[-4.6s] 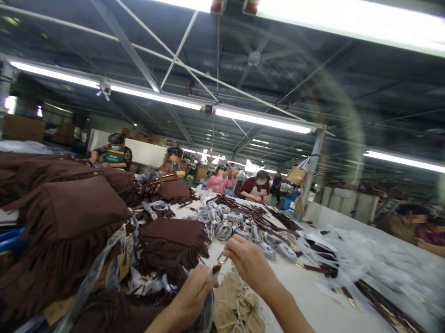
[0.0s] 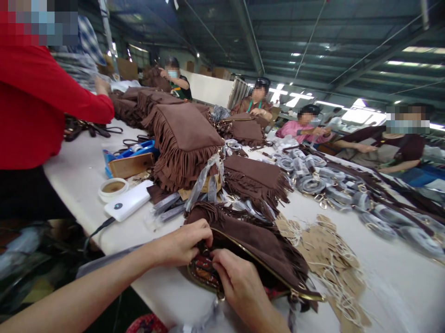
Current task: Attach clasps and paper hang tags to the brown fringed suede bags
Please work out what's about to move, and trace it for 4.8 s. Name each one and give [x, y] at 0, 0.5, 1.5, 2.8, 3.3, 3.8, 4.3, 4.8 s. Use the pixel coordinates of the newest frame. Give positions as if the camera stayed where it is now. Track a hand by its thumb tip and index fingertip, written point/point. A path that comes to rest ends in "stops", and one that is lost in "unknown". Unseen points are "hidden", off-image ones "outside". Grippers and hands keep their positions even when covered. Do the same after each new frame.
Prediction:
brown fringed suede bag: [254, 252] [253, 247] [251, 246] [239, 238] [243, 239] [247, 239] [248, 243] [249, 246]
plastic-wrapped coiled strap with clasps: [204, 320] [214, 321] [206, 316] hidden hidden hidden [207, 295] [204, 299]
right hand: [218, 263]/[213, 271] [215, 266]/[210, 276] [214, 254]/[209, 259] [232, 255]/[233, 255] unknown

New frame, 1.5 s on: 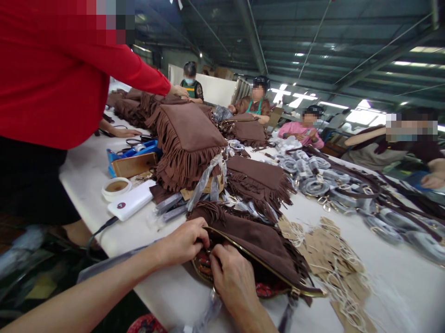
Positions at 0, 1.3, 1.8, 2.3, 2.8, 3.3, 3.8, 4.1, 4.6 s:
brown fringed suede bag: [254, 248] [243, 239] [247, 241] [251, 242] [252, 246] [253, 249] [254, 248] [252, 247] [251, 244]
plastic-wrapped coiled strap with clasps: [207, 317] hidden hidden hidden [210, 297] [207, 301] [207, 302] [208, 307] [208, 302]
right hand: [216, 256]/[211, 260] [234, 257]/[235, 257] unknown

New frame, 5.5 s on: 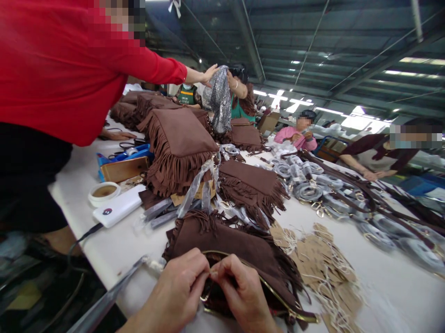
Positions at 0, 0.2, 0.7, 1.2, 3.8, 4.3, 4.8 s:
brown fringed suede bag: [235, 254] [235, 255] [235, 255] [236, 258] [229, 263] [230, 262] [222, 260]
plastic-wrapped coiled strap with clasps: hidden hidden hidden hidden [227, 318] [249, 310] [231, 309]
left hand: [204, 270]/[206, 288] [204, 269]/[206, 285] [204, 270]/[206, 286] [201, 272]/[206, 288] [203, 254]/[203, 267] [200, 250]/[198, 265] [200, 267]/[198, 284]
right hand: [216, 272]/[218, 283] [217, 270]/[221, 283] [218, 272]/[220, 283] [220, 280]/[217, 290] [226, 328]/[221, 296] [222, 295]/[213, 297] [247, 314]/[235, 304]

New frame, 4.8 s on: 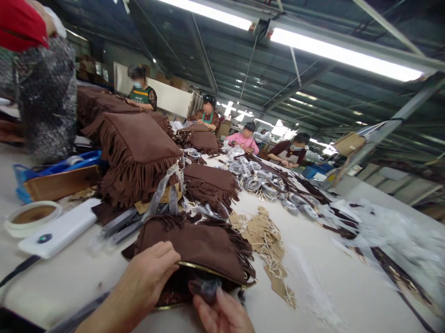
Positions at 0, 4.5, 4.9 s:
kraft paper hang tag with string: hidden [274, 217] [238, 243]
left hand: [176, 261]/[175, 277] [206, 260]/[210, 235] [215, 272]/[214, 287]
right hand: [217, 284]/[208, 284] [287, 212]/[282, 219] [243, 243]/[249, 257]

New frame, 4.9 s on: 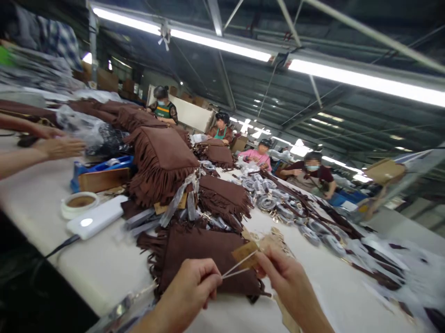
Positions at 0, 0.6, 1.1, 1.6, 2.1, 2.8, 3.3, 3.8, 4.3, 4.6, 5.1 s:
kraft paper hang tag with string: [245, 255] [214, 289] [179, 328] [179, 282] [176, 285] [173, 288] [172, 296] [181, 297] stops

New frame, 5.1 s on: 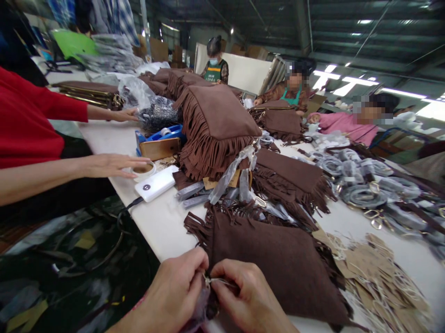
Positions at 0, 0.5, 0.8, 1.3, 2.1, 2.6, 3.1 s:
kraft paper hang tag with string: [230, 286] [228, 293] [226, 298] [222, 306] hidden hidden [221, 243]
left hand: [196, 274]/[202, 279] [189, 251]/[192, 246] [200, 247]/[203, 245] [199, 259]/[202, 267] unknown
right hand: [220, 284]/[212, 287] [216, 267]/[207, 271] [208, 259]/[199, 260] [206, 252]/[202, 257] [202, 253]/[206, 248] unknown

